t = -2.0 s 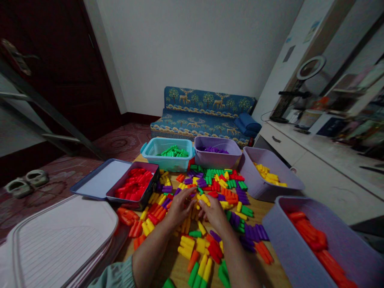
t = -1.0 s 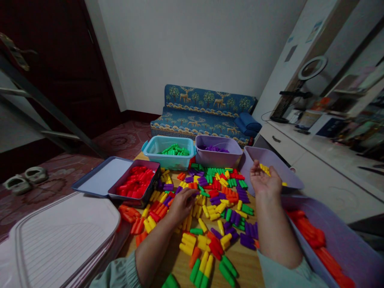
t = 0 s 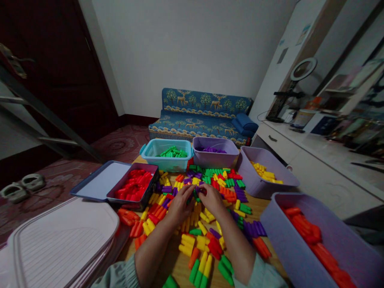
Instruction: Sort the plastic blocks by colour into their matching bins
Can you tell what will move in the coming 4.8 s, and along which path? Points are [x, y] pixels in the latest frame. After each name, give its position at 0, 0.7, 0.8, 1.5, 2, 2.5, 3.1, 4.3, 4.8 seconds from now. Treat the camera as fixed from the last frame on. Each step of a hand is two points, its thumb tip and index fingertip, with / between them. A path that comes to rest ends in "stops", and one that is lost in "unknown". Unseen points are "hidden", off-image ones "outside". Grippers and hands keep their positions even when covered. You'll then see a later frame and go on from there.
handful of purple blocks: [193, 193] [191, 198] [192, 198] [192, 195] [194, 194] [194, 197] [194, 198] [213, 149] hidden
left hand: [192, 200]/[197, 186] [193, 203]/[197, 189] [193, 203]/[197, 189] [193, 202]/[194, 185] [196, 198]/[195, 186] [194, 197]/[193, 189] [195, 199]/[195, 191] [212, 144]/[209, 141] [198, 188]/[200, 183]
right hand: [200, 193]/[198, 189] [240, 230]/[233, 211] [235, 226]/[231, 208] [199, 197]/[199, 183] [197, 202]/[194, 185] [194, 204]/[191, 187] [202, 194]/[201, 193] [215, 155]/[217, 149] [206, 180]/[207, 169]

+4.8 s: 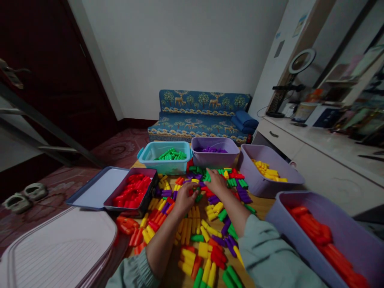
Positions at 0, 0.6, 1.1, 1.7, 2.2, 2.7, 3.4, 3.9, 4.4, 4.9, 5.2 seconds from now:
handful of green blocks: [205, 179] [201, 180] [196, 190] [194, 191] [194, 193] [198, 195] [202, 193] [195, 191] [190, 188] [189, 186] [178, 155]
left hand: [198, 190]/[200, 185] [195, 192]/[198, 187] [190, 190]/[194, 186] [186, 189]/[191, 186] [187, 184]/[188, 179] [192, 190]/[195, 187] [198, 194]/[200, 189] [193, 184]/[199, 186] [194, 187]/[193, 186] [192, 184]/[191, 182] [182, 153]/[181, 152]
right hand: [206, 182]/[207, 170] [207, 180]/[203, 175] [191, 177]/[193, 174] [189, 178]/[190, 173] [197, 181]/[198, 190] [208, 197]/[201, 190] [209, 194]/[207, 191] [200, 192]/[201, 188] [194, 198]/[195, 185] [192, 195]/[193, 182] [181, 164]/[183, 152]

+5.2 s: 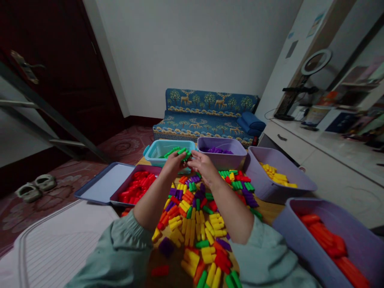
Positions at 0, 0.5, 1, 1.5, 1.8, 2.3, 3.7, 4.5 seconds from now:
handful of yellow blocks: [195, 226] [195, 226] [200, 228] [204, 226] [206, 216] [213, 200] [213, 197] [210, 198]
left hand: [189, 152]/[188, 151] [193, 185]/[195, 180] [182, 238]/[194, 216] [189, 236]/[202, 210] [199, 226]/[206, 204] [206, 198]/[210, 184] [201, 191]/[201, 185] [200, 187]/[200, 180]
right hand: [188, 163]/[190, 151] [204, 189]/[201, 184] [227, 231]/[216, 215] [219, 227]/[210, 211] [210, 222]/[203, 204] [213, 206]/[213, 190] [219, 193]/[221, 191] [212, 199]/[213, 193]

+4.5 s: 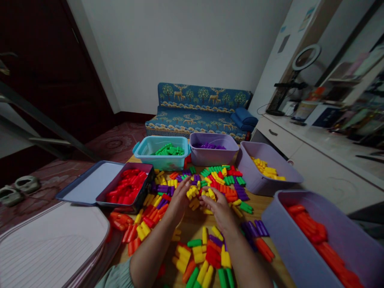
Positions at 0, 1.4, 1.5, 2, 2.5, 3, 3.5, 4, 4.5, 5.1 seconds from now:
handful of yellow blocks: [200, 194] [204, 190] [204, 191] [220, 182] [269, 160] hidden hidden hidden hidden hidden
left hand: [191, 183]/[191, 176] [202, 195]/[201, 178] [202, 195]/[201, 178] [220, 177]/[217, 169] [241, 152]/[240, 151] [193, 183]/[195, 176] [183, 197]/[193, 186] [182, 198]/[193, 188] [183, 199]/[192, 189] [183, 178]/[188, 181]
right hand: [203, 194]/[204, 189] [205, 190]/[204, 187] [205, 190]/[203, 186] [220, 179]/[222, 173] [280, 155]/[275, 152] [217, 185]/[217, 181] [213, 202]/[211, 187] [205, 205]/[198, 189] [205, 205]/[197, 194] [203, 203]/[200, 192]

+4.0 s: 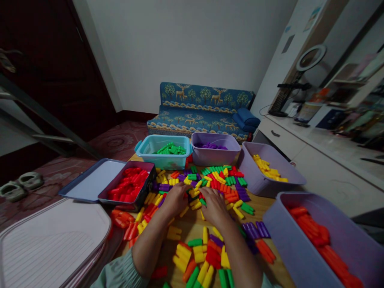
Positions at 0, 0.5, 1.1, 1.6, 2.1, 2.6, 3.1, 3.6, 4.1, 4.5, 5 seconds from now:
handful of red blocks: hidden hidden [184, 189] [185, 190] [186, 194] [184, 198] [195, 190] [128, 174] [127, 177] hidden hidden
orange plastic block: hidden hidden hidden hidden hidden hidden hidden hidden hidden [180, 198] [192, 189]
left hand: [184, 197]/[194, 187] [184, 199]/[193, 189] [184, 177]/[190, 180] [183, 174]/[193, 178] [192, 182]/[197, 183] [197, 186]/[196, 183] [193, 179]/[200, 179] [120, 172]/[122, 169] [123, 170]/[125, 164] [174, 201]/[186, 194] [191, 190]/[189, 188]
right hand: [206, 205]/[199, 189] [206, 204]/[199, 194] [204, 203]/[201, 191] [208, 201]/[204, 196] [215, 194]/[212, 191] [212, 206]/[206, 196] [200, 190]/[199, 180] [208, 184]/[207, 181] [208, 184]/[207, 181] [198, 194]/[195, 191] [193, 194]/[194, 183]

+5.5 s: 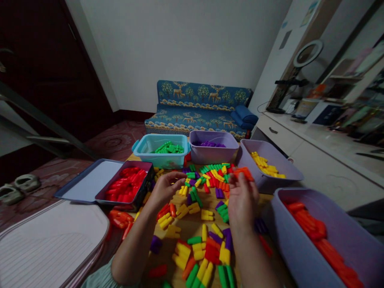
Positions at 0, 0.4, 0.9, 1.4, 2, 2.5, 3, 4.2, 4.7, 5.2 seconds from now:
orange plastic block: [242, 174] [329, 234] hidden hidden hidden hidden hidden hidden hidden hidden
orange plastic block: hidden hidden hidden hidden hidden [192, 208] [197, 191] [340, 212] hidden hidden
orange plastic block: hidden hidden hidden [162, 219] [162, 219] [168, 218] [180, 182] [182, 182] [192, 187] [197, 187]
left hand: [187, 180]/[187, 178] [179, 178]/[178, 177] [167, 209]/[173, 196] [171, 202]/[177, 191] [173, 213]/[177, 203] [165, 220]/[169, 212] [188, 183]/[185, 182] [183, 180]/[182, 178] [193, 185]/[197, 182] [183, 181]/[185, 180]
right hand: [241, 176]/[242, 175] [327, 203]/[304, 180] [189, 210]/[184, 197] [195, 208]/[191, 194] [194, 216]/[183, 208] [192, 212]/[190, 206] [193, 192]/[194, 190] [336, 203]/[323, 195] [190, 193]/[191, 187] [197, 189]/[197, 192]

